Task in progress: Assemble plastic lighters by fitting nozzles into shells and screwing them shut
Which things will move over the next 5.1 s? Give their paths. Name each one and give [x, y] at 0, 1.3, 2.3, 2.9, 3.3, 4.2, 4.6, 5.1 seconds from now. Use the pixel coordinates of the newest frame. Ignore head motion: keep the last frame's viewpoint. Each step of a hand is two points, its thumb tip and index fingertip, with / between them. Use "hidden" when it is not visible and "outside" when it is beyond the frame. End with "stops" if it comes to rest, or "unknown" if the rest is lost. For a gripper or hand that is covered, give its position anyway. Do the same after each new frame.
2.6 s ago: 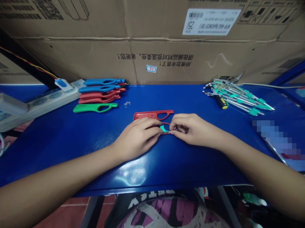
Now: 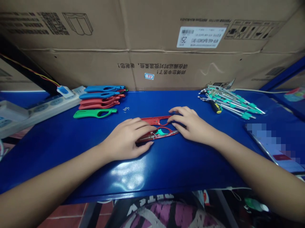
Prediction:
red lighter with metal nozzle: [157, 134] [158, 132] [160, 131] [160, 127] [159, 133] [158, 128] [154, 119] [154, 125]
red shell cover half: [155, 120] [159, 129] hidden hidden hidden hidden hidden hidden
left hand: [151, 143]/[158, 130] [152, 138]/[156, 128] [152, 137]/[153, 130] [151, 131]/[153, 127] [155, 141]/[158, 130] [153, 135]/[154, 130] [148, 127]/[150, 122] [148, 129]/[153, 120]
right hand: [174, 123]/[168, 123] [169, 136]/[167, 126] [168, 135]/[164, 127] [172, 129]/[174, 128] [169, 136]/[166, 130] [171, 129]/[173, 126] [191, 108]/[187, 106] [174, 130]/[169, 118]

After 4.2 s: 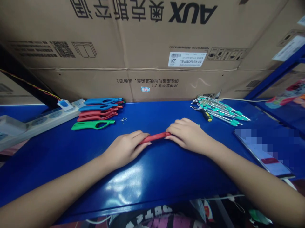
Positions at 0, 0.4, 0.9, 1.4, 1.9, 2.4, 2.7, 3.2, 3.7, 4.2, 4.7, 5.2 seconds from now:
red lighter with metal nozzle: [154, 137] [150, 129] [150, 135] [152, 137] [149, 141] [152, 146] [153, 140] [158, 135] [159, 138] [160, 139] [159, 142] [158, 143]
black and yellow screwdriver: [207, 116] [207, 116] [207, 116] [207, 116] [207, 116] [207, 116] [207, 116] [207, 116] [209, 109] [219, 94] [144, 114] [134, 113]
left hand: [149, 144]/[150, 140] [145, 136]/[147, 132] [145, 139]/[149, 130] [147, 142]/[151, 133] [150, 146]/[147, 149] [149, 152]/[149, 150] [150, 147]/[152, 141] [147, 140]/[148, 133] [149, 145]/[151, 135] [150, 147]/[151, 137] [153, 153]/[155, 140] [151, 151]/[155, 140]
right hand: [166, 138]/[168, 135] [184, 117]/[180, 116] [169, 138]/[164, 128] [170, 136]/[165, 130] [169, 137]/[166, 136] [167, 142]/[166, 142] [166, 139]/[168, 138] [177, 136]/[180, 128] [205, 111]/[207, 106] [219, 89]/[219, 92] [145, 114]/[146, 113] [140, 111]/[141, 110]

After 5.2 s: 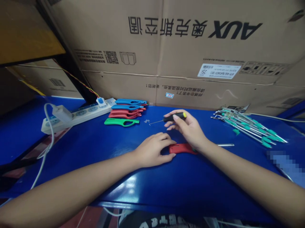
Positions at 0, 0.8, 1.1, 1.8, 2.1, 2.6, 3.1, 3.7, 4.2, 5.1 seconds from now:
red lighter with metal nozzle: [182, 149] [194, 155] [194, 154] [193, 155] [188, 155] [189, 155] [188, 155] [187, 155] [187, 155] [193, 153]
black and yellow screwdriver: [173, 117] [207, 129] [207, 129] [219, 135] [218, 141] [218, 135] [215, 136] [213, 138] [211, 134] [208, 130]
left hand: [175, 156]/[178, 145] [180, 157]/[182, 152] [179, 156]/[182, 155] [181, 159]/[182, 160] [184, 165]/[184, 167] [182, 167]/[184, 144] [180, 162]/[186, 149] [180, 162]/[186, 151] [181, 162]/[185, 149] [188, 160]/[188, 153]
right hand: [173, 116]/[171, 115] [212, 117]/[205, 124] [211, 118]/[205, 124] [202, 138]/[212, 122] [195, 153]/[211, 129] [196, 145]/[214, 119] [193, 146]/[210, 121] [192, 148]/[205, 123] [193, 144]/[199, 120] [195, 141]/[193, 116]

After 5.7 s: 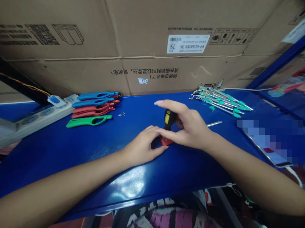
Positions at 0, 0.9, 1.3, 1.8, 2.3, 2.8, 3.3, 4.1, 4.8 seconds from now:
red lighter with metal nozzle: [167, 141] [176, 137] [177, 137] [176, 137] [176, 137] [175, 137] [172, 139] [175, 137] [177, 137]
black and yellow screwdriver: [169, 119] [173, 118] [177, 118] [172, 117] [177, 119] [170, 117] [174, 120] [176, 118] [178, 119]
right hand: [159, 130]/[156, 103] [178, 114]/[161, 102] [174, 119]/[163, 103] [179, 113]/[161, 101] [169, 122]/[163, 103] [176, 113]/[160, 102] [167, 128]/[160, 111] [168, 120]/[162, 104] [174, 114]/[167, 107]

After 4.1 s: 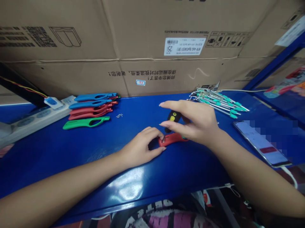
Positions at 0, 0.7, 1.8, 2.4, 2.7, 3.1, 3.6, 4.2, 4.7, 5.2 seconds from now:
red lighter with metal nozzle: [173, 138] [174, 138] [174, 139] [173, 139] [174, 138] [173, 139] [173, 139] [169, 140] [164, 125] [146, 100]
black and yellow screwdriver: [173, 119] [172, 121] [173, 124] [161, 121] [164, 120] [166, 123] [173, 121] [171, 120] [200, 86] [207, 87]
left hand: [164, 148]/[164, 143] [164, 148]/[165, 143] [165, 148]/[164, 143] [164, 149]/[163, 144] [165, 148]/[164, 143] [164, 149]/[163, 143] [165, 148]/[164, 142] [165, 147]/[164, 141] [151, 130]/[157, 122] [136, 105]/[139, 100]
right hand: [165, 122]/[158, 106] [170, 115]/[163, 108] [169, 123]/[165, 117] [171, 119]/[155, 104] [176, 113]/[158, 100] [165, 126]/[160, 117] [165, 127]/[160, 114] [164, 128]/[157, 114] [187, 91]/[190, 78] [198, 88]/[197, 89]

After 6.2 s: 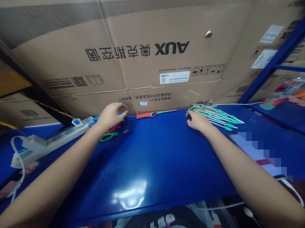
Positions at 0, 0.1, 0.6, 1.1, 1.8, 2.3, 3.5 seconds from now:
blue lighter shell: hidden hidden [109, 122] [123, 119] [159, 144] [154, 140] [156, 138]
left hand: [127, 112]/[127, 110] [121, 113]/[118, 113] [113, 123]/[109, 123] [121, 123]/[119, 124] [156, 150]/[157, 133] [150, 147]/[152, 136] [149, 144]/[151, 134]
right hand: [189, 120]/[186, 117] [189, 121]/[186, 118] [174, 127]/[175, 128] [169, 133]/[171, 134] [168, 136]/[165, 137] [170, 141]/[170, 138] [168, 134]/[172, 134]

